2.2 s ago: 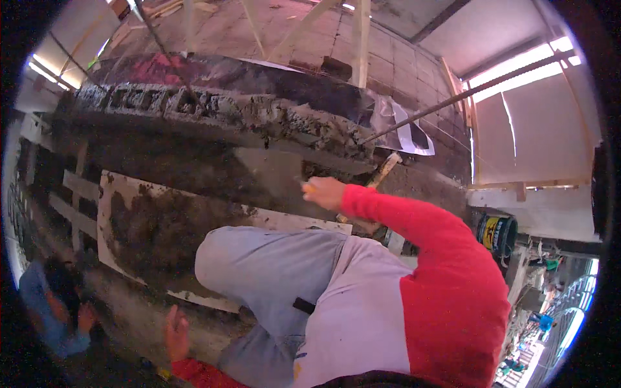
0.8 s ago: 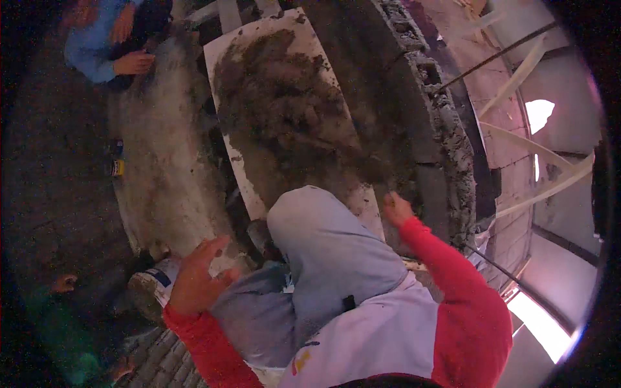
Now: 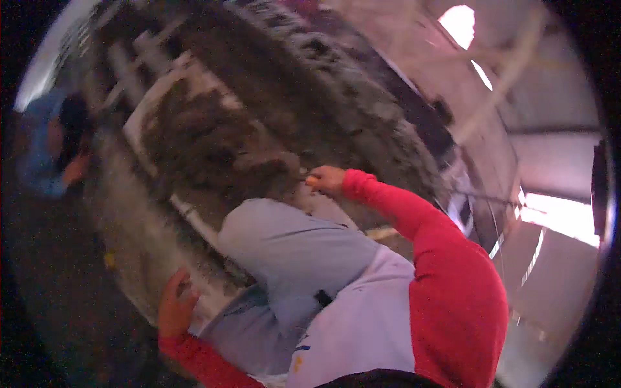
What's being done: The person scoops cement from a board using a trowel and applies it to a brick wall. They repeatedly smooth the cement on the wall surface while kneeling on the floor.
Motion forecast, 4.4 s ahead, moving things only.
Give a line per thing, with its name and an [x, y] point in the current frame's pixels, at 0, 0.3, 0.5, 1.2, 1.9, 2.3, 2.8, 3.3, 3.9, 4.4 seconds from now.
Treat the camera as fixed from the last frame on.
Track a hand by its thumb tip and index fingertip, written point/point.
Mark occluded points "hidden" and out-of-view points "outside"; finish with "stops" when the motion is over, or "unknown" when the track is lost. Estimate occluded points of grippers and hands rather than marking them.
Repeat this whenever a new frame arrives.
pointed masonry trowel with wooden handle: [288, 178] [380, 168] [436, 200] [416, 221] [423, 233] [395, 193] [425, 204] [423, 199] [403, 208] [347, 175]
left hand: [194, 295]/[183, 272] [193, 251]/[185, 230] [198, 234]/[191, 216] [188, 231]/[184, 217] [183, 228]/[178, 212] [183, 222]/[181, 212] [183, 221]/[180, 212] [182, 220]/[181, 210] [181, 221]/[178, 212] [192, 244]/[184, 231]
right hand: [309, 183]/[314, 187] [401, 200]/[402, 199] [434, 223]/[443, 210] [406, 246]/[415, 245] [416, 251]/[420, 253] [399, 215]/[395, 217] [423, 220]/[418, 222] [424, 208]/[418, 211] [409, 233]/[411, 239] [365, 209]/[365, 199]

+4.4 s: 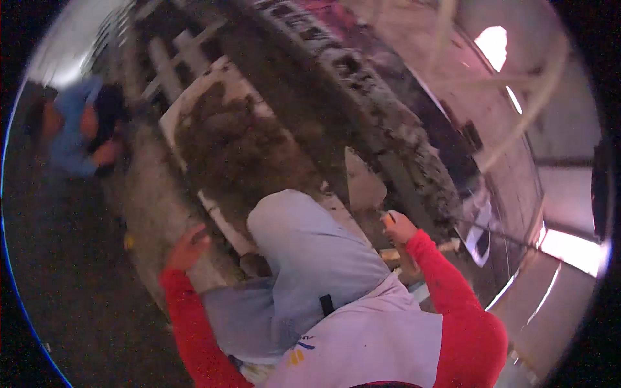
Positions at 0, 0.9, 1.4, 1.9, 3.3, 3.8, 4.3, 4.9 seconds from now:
pointed masonry trowel with wooden handle: [370, 194] [247, 154] [221, 167] [295, 191] [389, 99] [407, 89] [416, 85] [392, 103]
left hand: [208, 240]/[202, 226] [224, 326]/[204, 315] [210, 296]/[204, 283] [277, 196]/[273, 197] [319, 193]/[312, 189] [324, 193]/[318, 188] stops
right hand: [382, 230]/[384, 220] [248, 156]/[256, 164] [230, 191]/[233, 178] [301, 206]/[308, 201] [398, 120]/[401, 124] [409, 108]/[412, 106] [412, 106]/[416, 114] [404, 105]/[397, 126]

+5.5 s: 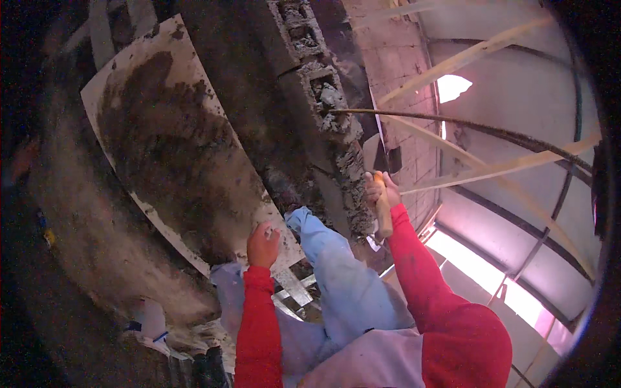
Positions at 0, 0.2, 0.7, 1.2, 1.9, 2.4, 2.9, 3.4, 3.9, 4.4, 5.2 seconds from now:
pointed masonry trowel with wooden handle: [375, 172] [361, 177] [256, 207] [191, 162] [179, 220] [155, 182] [186, 227] [178, 184] [207, 155] [214, 138] [199, 179]
left hand: [278, 232]/[270, 225] [275, 231]/[267, 224] [254, 229]/[248, 225] [217, 244]/[211, 240] [191, 253]/[189, 250] [181, 266]/[178, 263] [183, 262]/[182, 257] [197, 254]/[191, 251] [199, 249]/[195, 246] [202, 252]/[199, 249] [208, 249]/[205, 247]
right hand: [387, 171]/[371, 172] [375, 179]/[355, 183] [279, 227]/[280, 230] [201, 174]/[207, 173] [199, 231]/[201, 229] [148, 177]/[152, 179] [201, 228]/[204, 228] [175, 179]/[178, 188] [215, 172]/[224, 168] [224, 152]/[226, 150] [197, 194]/[201, 194]

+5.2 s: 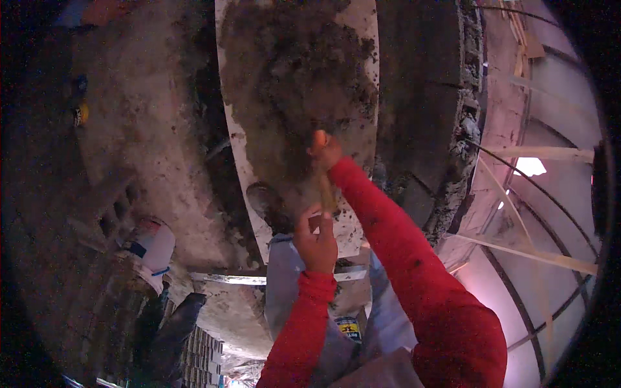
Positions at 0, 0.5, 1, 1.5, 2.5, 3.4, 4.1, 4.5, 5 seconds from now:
pointed masonry trowel with wooden handle: [319, 131] [353, 144] [365, 174] [324, 110] [457, 125] [425, 143] [379, 163] [323, 76] [349, 87]
left hand: [330, 214]/[319, 209] [332, 212]/[322, 206] [338, 213]/[329, 206] [343, 213]/[336, 206] [349, 202]/[344, 195] [369, 217]/[360, 210] [370, 198]/[364, 191] [368, 191]/[364, 184] [369, 176]/[363, 171]
right hand: [310, 145]/[312, 147] [347, 159]/[356, 149] [367, 202]/[370, 204] [324, 143]/[327, 152] [437, 137]/[443, 141] [406, 162]/[411, 166] [374, 185]/[369, 190] [316, 90]/[319, 95] [345, 121]/[350, 120]

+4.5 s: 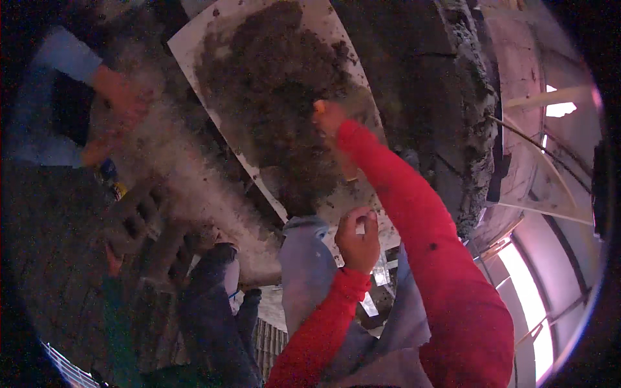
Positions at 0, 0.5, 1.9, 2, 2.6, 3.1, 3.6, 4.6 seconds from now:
pointed masonry trowel with wooden handle: [312, 99] [342, 99] [492, 85] [497, 74] [489, 77] [473, 94] [429, 170] [427, 174]
left hand: [371, 217]/[367, 211] [367, 205]/[362, 201] [368, 197]/[364, 193] [372, 196]/[367, 192] [376, 196]/[371, 191] [368, 197]/[365, 193] [305, 237]/[302, 233] outside/[272, 387]
right hand: [310, 116]/[316, 119] [348, 136]/[354, 132] [490, 114]/[488, 121] [495, 96]/[496, 98] [490, 90]/[480, 96] [469, 108]/[463, 115] [427, 203]/[428, 201] [429, 197]/[429, 189]

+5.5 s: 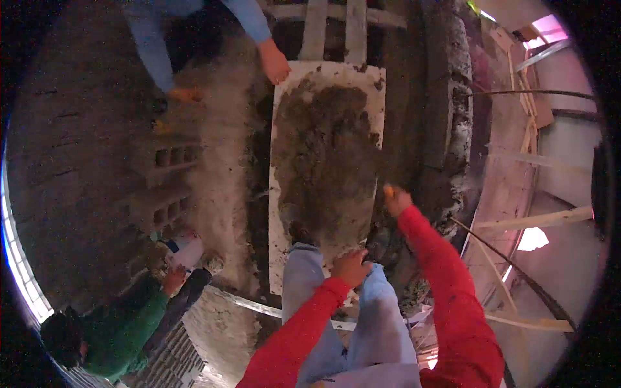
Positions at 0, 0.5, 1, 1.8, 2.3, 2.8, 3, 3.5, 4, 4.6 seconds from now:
pointed masonry trowel with wooden handle: [374, 173] [377, 110] [379, 160] [345, 202] [345, 178] [357, 222] [353, 242] [344, 199] [364, 200] [346, 168]
left hand: [370, 265]/[363, 251] [373, 257]/[370, 243] [377, 249]/[374, 236] [367, 238]/[368, 230] [362, 228]/[360, 222] [370, 235]/[369, 225] [369, 243]/[367, 235] [363, 237]/[360, 229] [369, 236]/[366, 228] [367, 239]/[366, 231]
right hand: [386, 190]/[390, 196] [377, 119]/[385, 121] [388, 175]/[393, 171] [342, 216]/[344, 217] [344, 197]/[352, 185] [353, 266]/[356, 261] [364, 268]/[365, 264] [355, 207]/[358, 203] [376, 224]/[376, 221] [344, 173]/[351, 172]

